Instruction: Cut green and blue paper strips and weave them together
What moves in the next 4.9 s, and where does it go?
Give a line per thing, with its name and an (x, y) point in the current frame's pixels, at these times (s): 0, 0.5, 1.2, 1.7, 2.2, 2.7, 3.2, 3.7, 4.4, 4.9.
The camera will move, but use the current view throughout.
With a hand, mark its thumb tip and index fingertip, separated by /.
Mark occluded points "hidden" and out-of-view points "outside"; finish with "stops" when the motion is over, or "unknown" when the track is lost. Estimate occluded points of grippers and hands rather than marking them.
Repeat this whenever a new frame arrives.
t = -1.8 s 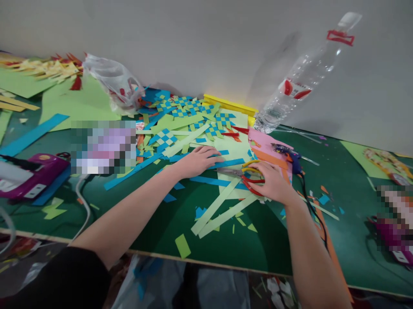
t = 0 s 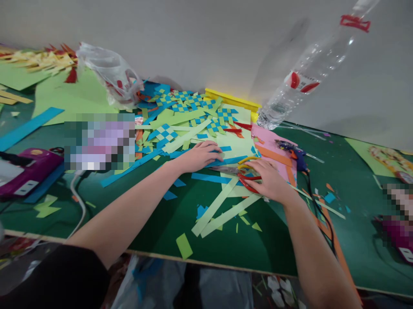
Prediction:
red and yellow scissors: (239, 171) (236, 172) (238, 174) (247, 177) (242, 174) (238, 174) (234, 174) (232, 175) (231, 179) (261, 153)
left hand: (215, 159)/(222, 162) (215, 159)/(222, 162) (218, 161)/(222, 161) (217, 164)/(223, 162) (217, 163)/(224, 160) (217, 163)/(225, 158) (217, 163)/(224, 157) (217, 163)/(224, 157) (217, 162)/(223, 156) (210, 142)/(215, 141)
right hand: (244, 179)/(242, 166) (241, 181)/(239, 168) (239, 182)/(240, 169) (247, 183)/(246, 171) (244, 182)/(242, 169) (241, 181)/(239, 169) (238, 183)/(236, 169) (236, 183)/(233, 171) (235, 185)/(233, 173) (260, 163)/(267, 150)

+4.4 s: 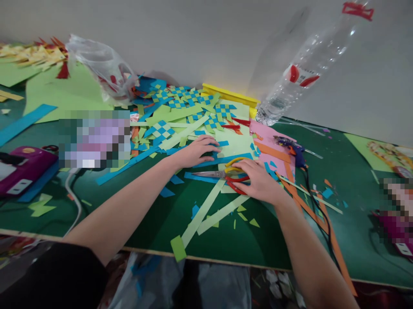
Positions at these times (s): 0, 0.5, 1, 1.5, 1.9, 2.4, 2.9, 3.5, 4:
red and yellow scissors: (226, 175) (258, 149) (265, 154) (270, 150) (301, 159) stops
light green paper strip: (203, 213) (203, 213) (203, 213) (203, 213) (218, 187) (218, 191) (223, 195) (219, 196) (216, 179)
light green paper strip: (223, 212) (223, 212) (223, 212) (223, 212) (223, 212) (223, 212) (223, 212) (223, 212) (228, 196)
left hand: (214, 159)/(221, 152) (207, 138)/(213, 138) (216, 154)/(216, 154) (239, 198)/(236, 190) (215, 226)/(227, 202) (193, 208)/(213, 205) (201, 195)/(210, 191) (207, 192)/(207, 191) (208, 179)/(207, 178)
right hand: (233, 182)/(231, 170) (258, 160)/(265, 147) (262, 161)/(273, 158) (263, 158)/(265, 152) (248, 165)/(244, 157) (247, 165)/(242, 158) (247, 164)/(241, 159) (246, 163)/(240, 159) (245, 166)/(237, 159)

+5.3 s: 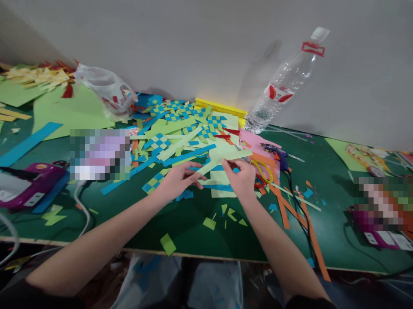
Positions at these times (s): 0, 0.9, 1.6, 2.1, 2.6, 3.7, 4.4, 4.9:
light green paper strip: (210, 166) (208, 171) (204, 171) (205, 171) (203, 169) (204, 168) (205, 168) (201, 167)
left hand: (205, 173)/(203, 168) (202, 175)/(205, 171) (201, 172)/(199, 167) (200, 169)/(197, 169) (196, 165)/(196, 167) (195, 165)/(193, 167) (195, 166)/(193, 166) (196, 170)/(196, 159)
right hand: (222, 161)/(222, 167) (219, 173)/(217, 157) (214, 170)/(214, 168) (215, 170)/(216, 169) (216, 170)/(216, 166) (215, 171)/(216, 168) (218, 169)/(218, 169) (224, 166)/(219, 162)

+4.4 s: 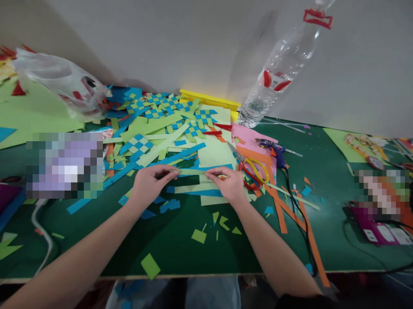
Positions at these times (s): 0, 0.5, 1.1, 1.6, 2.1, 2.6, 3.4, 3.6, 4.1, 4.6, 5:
light green paper strip: (192, 173) (187, 172) (203, 176) stops
light green paper strip: (194, 188) (194, 188) (196, 187) (183, 166) (187, 181) (179, 172) (194, 179) (195, 178) (190, 177) stops
left hand: (179, 172)/(178, 171) (181, 176)/(181, 163) (188, 188)/(187, 187) (179, 170)/(180, 172) (182, 173)/(187, 176) (165, 159)/(184, 170) (183, 178)/(185, 176) (182, 178)/(185, 176) (184, 179)/(183, 173) (183, 178)/(179, 174) (179, 175)/(177, 173)
right hand: (206, 173)/(206, 173) (213, 170)/(208, 165) (214, 172)/(207, 168) (195, 190)/(186, 175) (195, 189)/(193, 165) (195, 188)/(193, 167) (197, 183)/(203, 166) (200, 180)/(201, 174) (202, 177)/(200, 174) (202, 176)/(204, 170) (205, 175)/(204, 173)

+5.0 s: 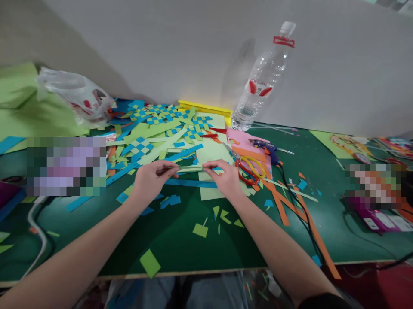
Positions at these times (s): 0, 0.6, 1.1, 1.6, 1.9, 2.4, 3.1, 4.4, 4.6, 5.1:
blue paper strip: (192, 183) (192, 183) (192, 183) (197, 183) (190, 172) (178, 182) (191, 175) (191, 172) stops
left hand: (179, 168)/(177, 168) (177, 166)/(176, 165) (186, 181)/(186, 176) (186, 183)/(185, 181) (179, 173)/(176, 173) (182, 170)/(181, 169) (185, 176)/(187, 174) (182, 172)/(178, 168) (181, 173)/(179, 169) (181, 169)/(176, 166)
right hand: (204, 168)/(203, 167) (205, 167)/(206, 167) (212, 162)/(215, 158) (207, 168)/(204, 164) (202, 172)/(202, 170) (195, 184)/(186, 178) (195, 180)/(195, 166) (199, 172)/(201, 173) (200, 171)/(201, 173) (202, 169)/(204, 170)

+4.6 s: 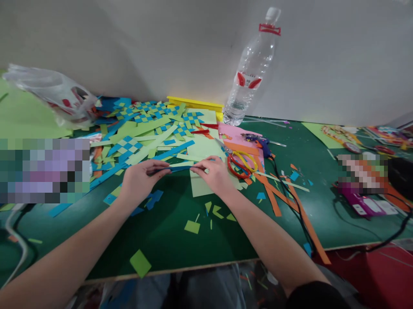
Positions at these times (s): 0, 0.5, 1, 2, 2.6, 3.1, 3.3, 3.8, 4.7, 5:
light green paper strip: (182, 163) (182, 163) (182, 163) (183, 165) (185, 173) (179, 178) (179, 178) (179, 178) (179, 178) hidden
blue paper strip: (180, 168) (180, 168) (180, 168) (188, 177) (188, 177) (188, 177) (188, 177) (188, 177) (185, 180) (179, 184)
blue paper strip: hidden hidden hidden hidden (194, 163) (186, 164) (185, 166) (184, 166) (180, 162) (186, 168)
left hand: (170, 170)/(168, 167) (169, 167)/(165, 164) (167, 165)/(164, 166) (170, 171)/(172, 167) (176, 177)/(177, 179) (168, 171)/(172, 161) (168, 171)/(172, 160) (166, 171)/(167, 171) (162, 174)/(169, 168) (171, 181)/(179, 174)
right hand: (190, 167)/(192, 170) (192, 165)/(194, 166) (193, 165)/(193, 168) (201, 163)/(200, 159) (216, 153)/(215, 145) (203, 162)/(202, 160) (204, 162)/(202, 161) (204, 160)/(201, 161) (190, 175)/(183, 174) (189, 177)/(186, 175)

